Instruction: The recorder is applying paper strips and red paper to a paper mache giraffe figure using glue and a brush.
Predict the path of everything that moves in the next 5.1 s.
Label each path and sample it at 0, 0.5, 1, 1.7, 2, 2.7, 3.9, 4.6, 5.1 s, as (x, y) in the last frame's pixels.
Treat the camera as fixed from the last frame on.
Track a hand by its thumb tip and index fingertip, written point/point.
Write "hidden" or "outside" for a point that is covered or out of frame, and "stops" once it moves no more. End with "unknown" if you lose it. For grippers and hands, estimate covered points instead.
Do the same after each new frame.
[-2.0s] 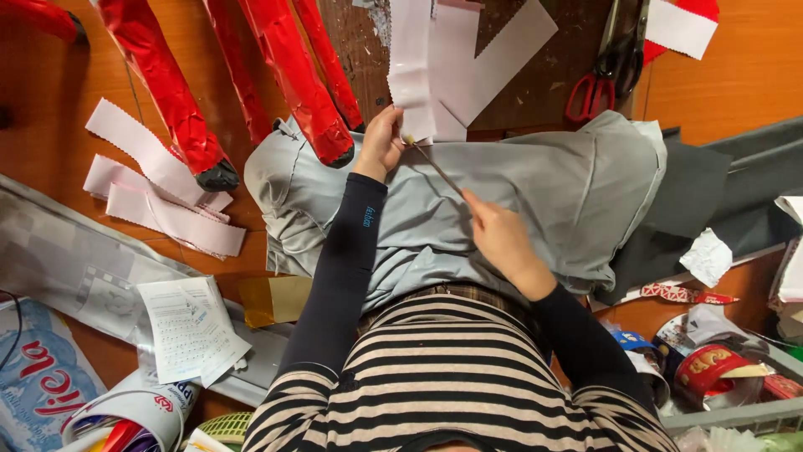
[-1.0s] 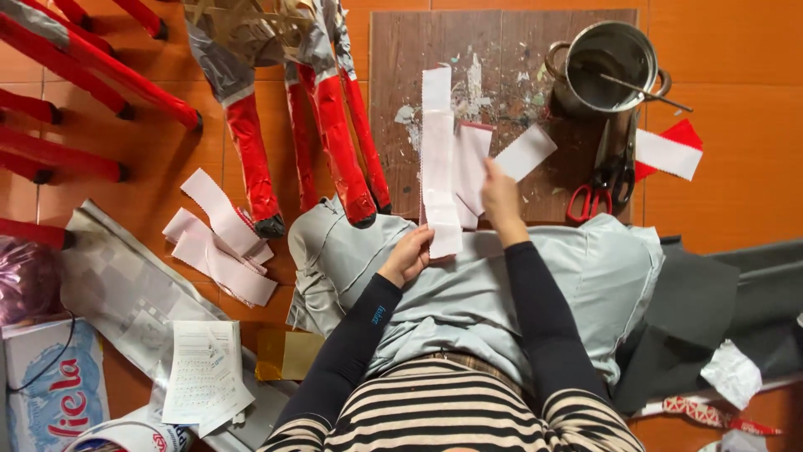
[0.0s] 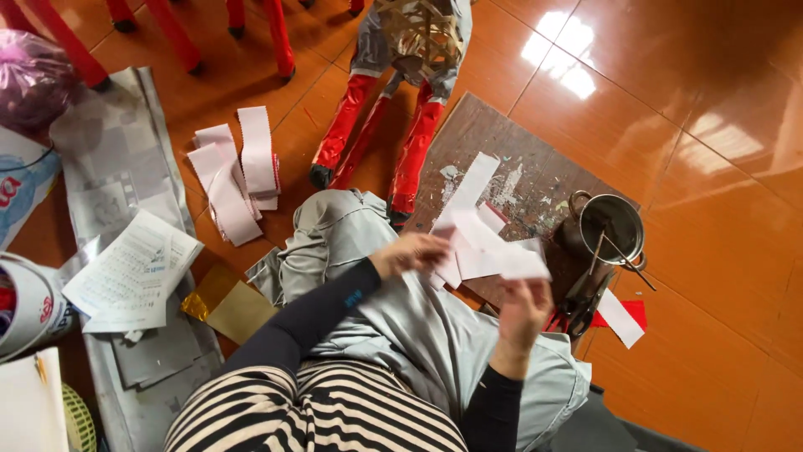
paper mache giraffe figure with red legs: (398, 82) (404, 79) (452, 100) (469, 110) stops
long red paper strip with white back: (496, 247) (530, 281) (513, 259) (501, 197) (515, 170) (468, 113) (459, 126) (485, 119) (516, 135)
left hand: (436, 238)/(448, 237) (423, 190)/(423, 182) (419, 213)/(428, 201) (460, 184)/(480, 194) (459, 139)/(471, 138) (471, 120)/(471, 145) (449, 120)/(468, 118) (488, 133)/(491, 125) (494, 159)/(523, 109)
right hand: (516, 279)/(520, 270) (541, 300)/(540, 284) (521, 275)/(522, 254) (517, 219)/(515, 204) (567, 188)/(559, 170) (496, 119)/(493, 129) (464, 147)/(474, 144) (522, 153)/(518, 140) (527, 139)/(521, 134)

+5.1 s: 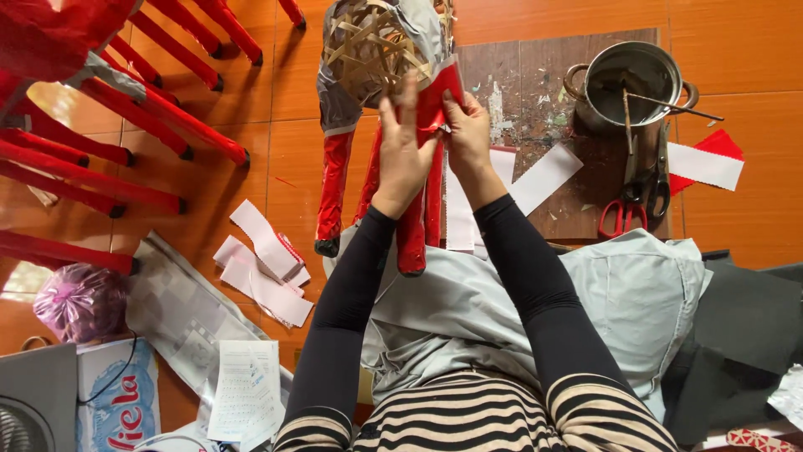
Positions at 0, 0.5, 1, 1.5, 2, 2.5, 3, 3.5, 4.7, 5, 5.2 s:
paper mache giraffe figure with red legs: (379, 103) (382, 102) (382, 107) (378, 107) (375, 100) (382, 101) (363, 96) (332, 108) (313, 108) stops
long red paper strip with white back: (435, 98) (423, 105) (417, 114) (415, 119) (414, 119) hidden hidden hidden hidden hidden hidden
long red paper strip with white back: (457, 211) (457, 211) (457, 211) (457, 211) (457, 211) (457, 211) (457, 211) (457, 211) (448, 166) (454, 155) (455, 154)
left hand: (433, 132)/(417, 76) (444, 133)/(385, 78) (442, 137)/(388, 93) (441, 141)/(386, 92) (439, 151)/(371, 105) (369, 208)/(328, 181) (335, 206)/(338, 189) (280, 213)/(296, 195) (390, 239)/(403, 242) (444, 215)/(447, 214) (437, 217)/(445, 219)
right hand: (449, 91)/(441, 91) (452, 87)/(439, 87) (443, 79)/(440, 87) (442, 65)/(428, 71) (418, 59)/(455, 19) (437, 114)/(482, 74) (399, 236)/(419, 166) (344, 264)/(377, 182) (450, 235)/(451, 218) (452, 235)/(452, 219) (457, 223)/(457, 217)

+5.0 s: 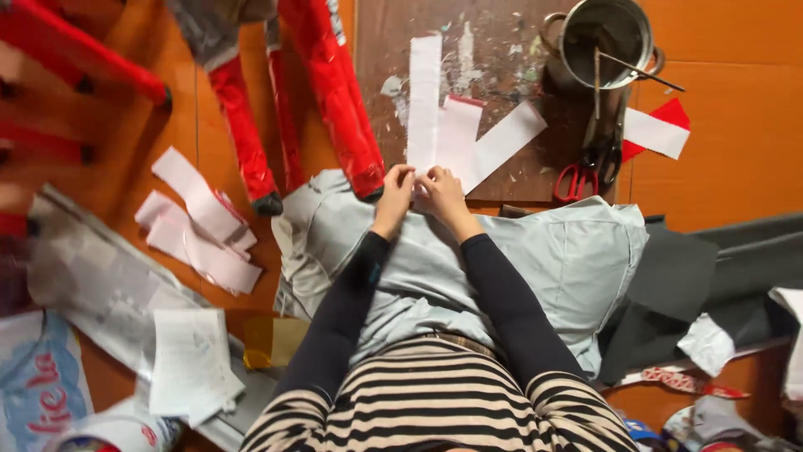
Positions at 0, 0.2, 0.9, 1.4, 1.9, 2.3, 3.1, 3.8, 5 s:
thin glue brush: (596, 83) (596, 83) (611, 50) (502, 121) (430, 76) (444, 203) (420, 78) (557, 52) (497, 124)
long red paper strip with white back: (424, 107) (427, 105) (430, 118) (425, 118) (413, 126) (420, 141) (413, 132) (370, 92) (393, 244)
left hand: (411, 174)/(413, 171) (403, 174)/(411, 176) (424, 185)/(428, 179) (423, 183)/(426, 183) (416, 197)/(420, 190) (414, 189)/(423, 188) (415, 192)/(418, 188) (393, 163)/(398, 166) (289, 208)/(312, 177)
right hand: (419, 195)/(419, 178) (426, 184)/(426, 177) (602, 91)/(614, 65) (510, 140)/(504, 130) (453, 122)/(447, 100) (478, 240)/(468, 225) (452, 122)/(442, 103) (553, 47)/(534, 51) (494, 282)/(504, 273)

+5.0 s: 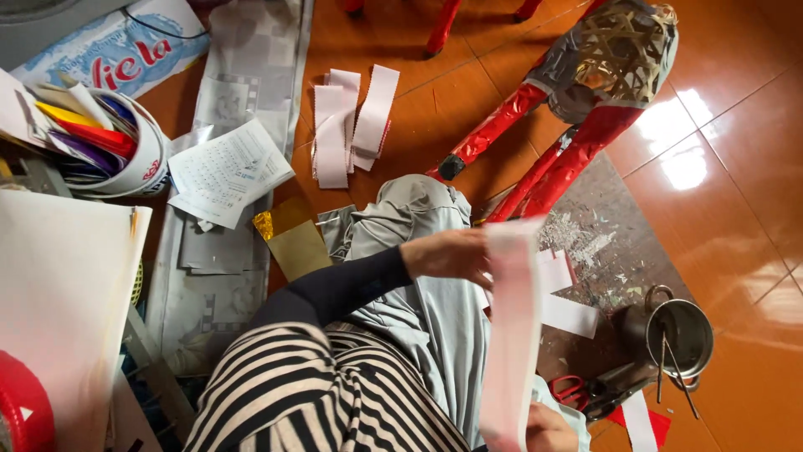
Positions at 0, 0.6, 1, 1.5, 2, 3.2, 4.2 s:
long red paper strip with white back: (512, 333) (471, 254) (531, 151) (553, 130) (554, 123) (561, 87) (520, 81)
left hand: (484, 237)/(513, 241) (410, 210)/(417, 203) (472, 124)/(470, 128) (484, 57)/(482, 55) (543, 83)/(536, 86) (525, 103)/(551, 88) (519, 43)/(523, 45)
right hand: (523, 434)/(527, 437) (545, 265)/(534, 264) (609, 154)/(595, 154) (639, 159)/(633, 155) (599, 140)/(595, 127) (603, 74)/(592, 74) (536, 102)/(535, 94)

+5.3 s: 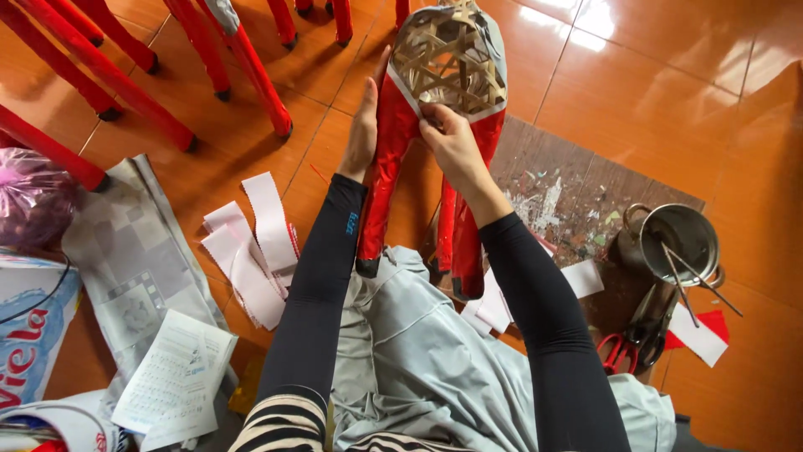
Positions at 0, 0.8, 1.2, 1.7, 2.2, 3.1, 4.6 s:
paper mache giraffe figure with red legs: (437, 119) (448, 159) (464, 177) (570, 231) stops
thin glue brush: (679, 286) (679, 286) (679, 286) (679, 286) (679, 286) (703, 288) (542, 304)
short red paper strip with white back: (492, 301) (492, 301) (492, 301) (492, 301) (525, 280) (506, 275) (492, 279)
short red paper strip with white back: (575, 281) (575, 281) (575, 281) (575, 281) (568, 306) (588, 322) (588, 322)
left hand: (371, 79)/(390, 51) (383, 253)/(380, 213) (382, 261)/(378, 222) (458, 323)/(470, 316) (505, 323)/(500, 297) (496, 302)/(485, 289) (481, 297)/(485, 289)
right hand: (420, 120)/(412, 111) (453, 270)/(465, 238) (456, 280)/(466, 248) (517, 326)/(529, 310) (511, 331)/(514, 320) (683, 307)/(690, 298) (541, 345)/(541, 333)

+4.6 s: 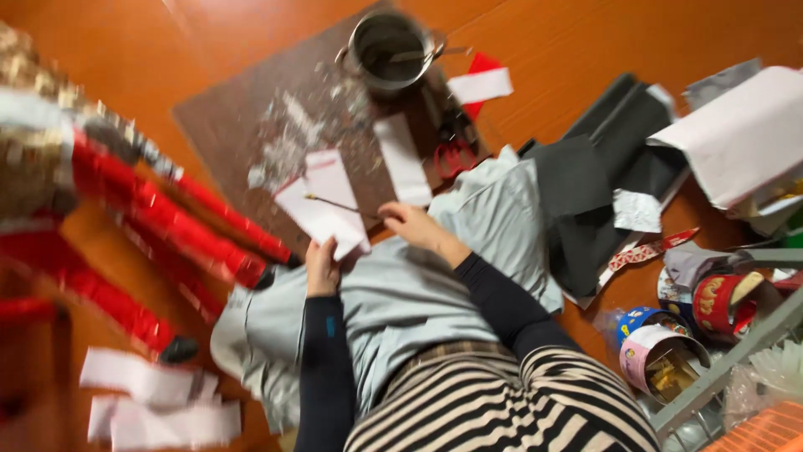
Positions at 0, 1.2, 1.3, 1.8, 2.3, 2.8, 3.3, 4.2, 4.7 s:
thin glue brush: (341, 206) (364, 249) (368, 259) (377, 224) (297, 198) (330, 152) (380, 83) stops
short red paper strip with white back: (320, 218) (325, 225) (325, 222) (324, 222) (321, 219) (322, 222) (318, 222) (333, 254) (305, 262)
left hand: (333, 237)/(329, 228) (337, 248)/(347, 237) (334, 246)/(345, 236) (327, 244)/(341, 233) (327, 241)/(342, 231) (331, 243)/(341, 233) (328, 242)/(335, 235) (306, 260)/(318, 252) (280, 272)/(304, 252)
right hand: (386, 220)/(379, 212) (402, 258)/(390, 248) (409, 267)/(398, 259) (419, 240)/(408, 231) (344, 213)/(324, 205) (362, 156)/(353, 143) (444, 324)/(405, 298) (652, 413)/(549, 416) (335, 285)/(310, 285)

